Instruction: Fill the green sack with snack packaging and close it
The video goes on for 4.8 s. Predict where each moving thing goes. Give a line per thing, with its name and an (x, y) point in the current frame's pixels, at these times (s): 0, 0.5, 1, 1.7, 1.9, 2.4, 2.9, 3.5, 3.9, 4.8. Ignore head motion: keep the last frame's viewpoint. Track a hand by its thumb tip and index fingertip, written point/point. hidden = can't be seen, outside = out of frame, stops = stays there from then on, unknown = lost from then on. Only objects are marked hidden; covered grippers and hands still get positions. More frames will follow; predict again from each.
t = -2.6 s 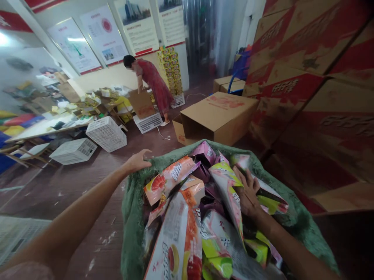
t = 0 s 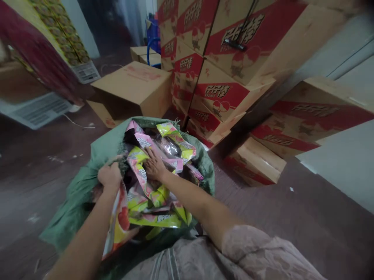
green woven sack: (137, 198) (140, 193) (138, 190) (139, 190) (135, 188) (123, 195) (110, 199) (140, 186) (148, 179) (130, 191)
pile of colorful snack packaging: (153, 183) (152, 179) (149, 177) (148, 175) (143, 172) (124, 176) (106, 187) (143, 168) (152, 163) (144, 168)
left hand: (114, 161)/(118, 158) (133, 166)/(124, 155) (130, 166)/(119, 156) (122, 163)/(111, 155) (116, 160)/(106, 155) (88, 158)/(79, 160) unknown
right hand: (143, 168)/(143, 162) (140, 171)/(138, 165) (168, 168)/(170, 171) (216, 183)/(208, 185) (206, 199)/(206, 197) (190, 195)/(214, 197) (124, 170)/(155, 187) (140, 159)/(150, 168) (152, 163)/(157, 169) (183, 161)/(185, 167)

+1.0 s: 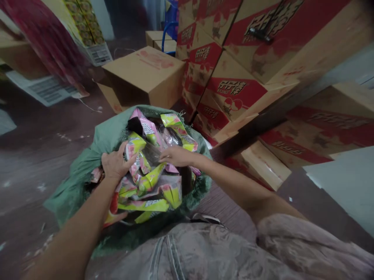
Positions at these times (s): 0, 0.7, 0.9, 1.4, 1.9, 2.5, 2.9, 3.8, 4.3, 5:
green woven sack: (137, 179) (138, 179) (134, 176) (121, 182) (106, 184) (139, 175) (148, 169) (129, 178) (136, 178) (133, 177)
pile of colorful snack packaging: (149, 167) (148, 166) (143, 162) (125, 163) (104, 172) (144, 158) (154, 155) (145, 158) (149, 161) (142, 161)
left hand: (132, 155)/(122, 143) (124, 150)/(115, 141) (119, 147)/(110, 140) (93, 141)/(84, 142) unknown
right hand: (169, 162)/(170, 165) (215, 183)/(206, 183) (202, 197)/(202, 195) (186, 192)/(210, 197) (123, 158)/(152, 179) (141, 149)/(151, 159) (153, 154)/(158, 161) (184, 156)/(186, 162) (202, 145)/(199, 146) (203, 136)/(208, 140)

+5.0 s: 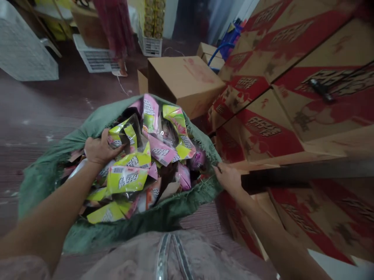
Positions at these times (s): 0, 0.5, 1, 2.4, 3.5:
green woven sack: (123, 175) (127, 173) (138, 179) (133, 178) (164, 171)
left hand: (123, 144)/(104, 131) (125, 143)/(105, 131) (129, 143)/(112, 131) (175, 133)/(171, 113) unknown
right hand: (212, 166)/(215, 172) (210, 179)/(210, 174) (157, 188)/(162, 186) (191, 127)/(192, 127) (150, 156)/(153, 138)

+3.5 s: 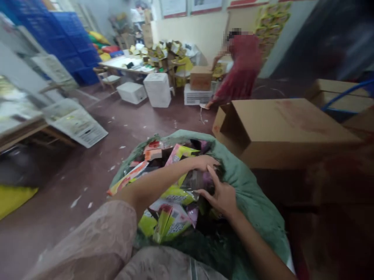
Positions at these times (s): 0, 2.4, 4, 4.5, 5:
green woven sack: (205, 210) (174, 203) hidden (195, 180) (189, 188)
pile of colorful snack packaging: hidden (175, 178) (198, 169) (200, 169) (202, 169)
right hand: (197, 187)/(207, 171) (165, 190)/(166, 169) (177, 172)/(174, 165) unknown

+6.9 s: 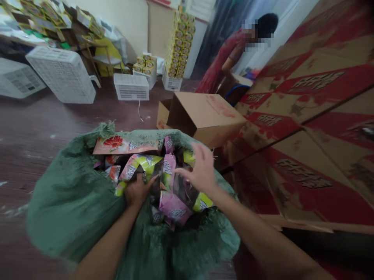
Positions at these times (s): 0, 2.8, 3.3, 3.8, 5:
green woven sack: (137, 210) (129, 211) (151, 202) (174, 191) (139, 232)
left hand: (152, 176)/(140, 178) (102, 204)/(103, 207) (152, 184)/(157, 185) (180, 159)/(181, 164) (50, 232)/(73, 247)
right hand: (176, 166)/(186, 150) (95, 203)/(105, 202) unknown

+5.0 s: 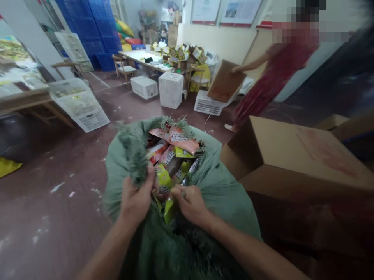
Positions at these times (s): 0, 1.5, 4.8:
green woven sack: (178, 206) (208, 196) (183, 211)
left hand: (152, 167)/(151, 183) (207, 184)/(201, 187) unknown
right hand: (171, 188)/(173, 202) (217, 176)/(214, 156) (188, 199)/(181, 197)

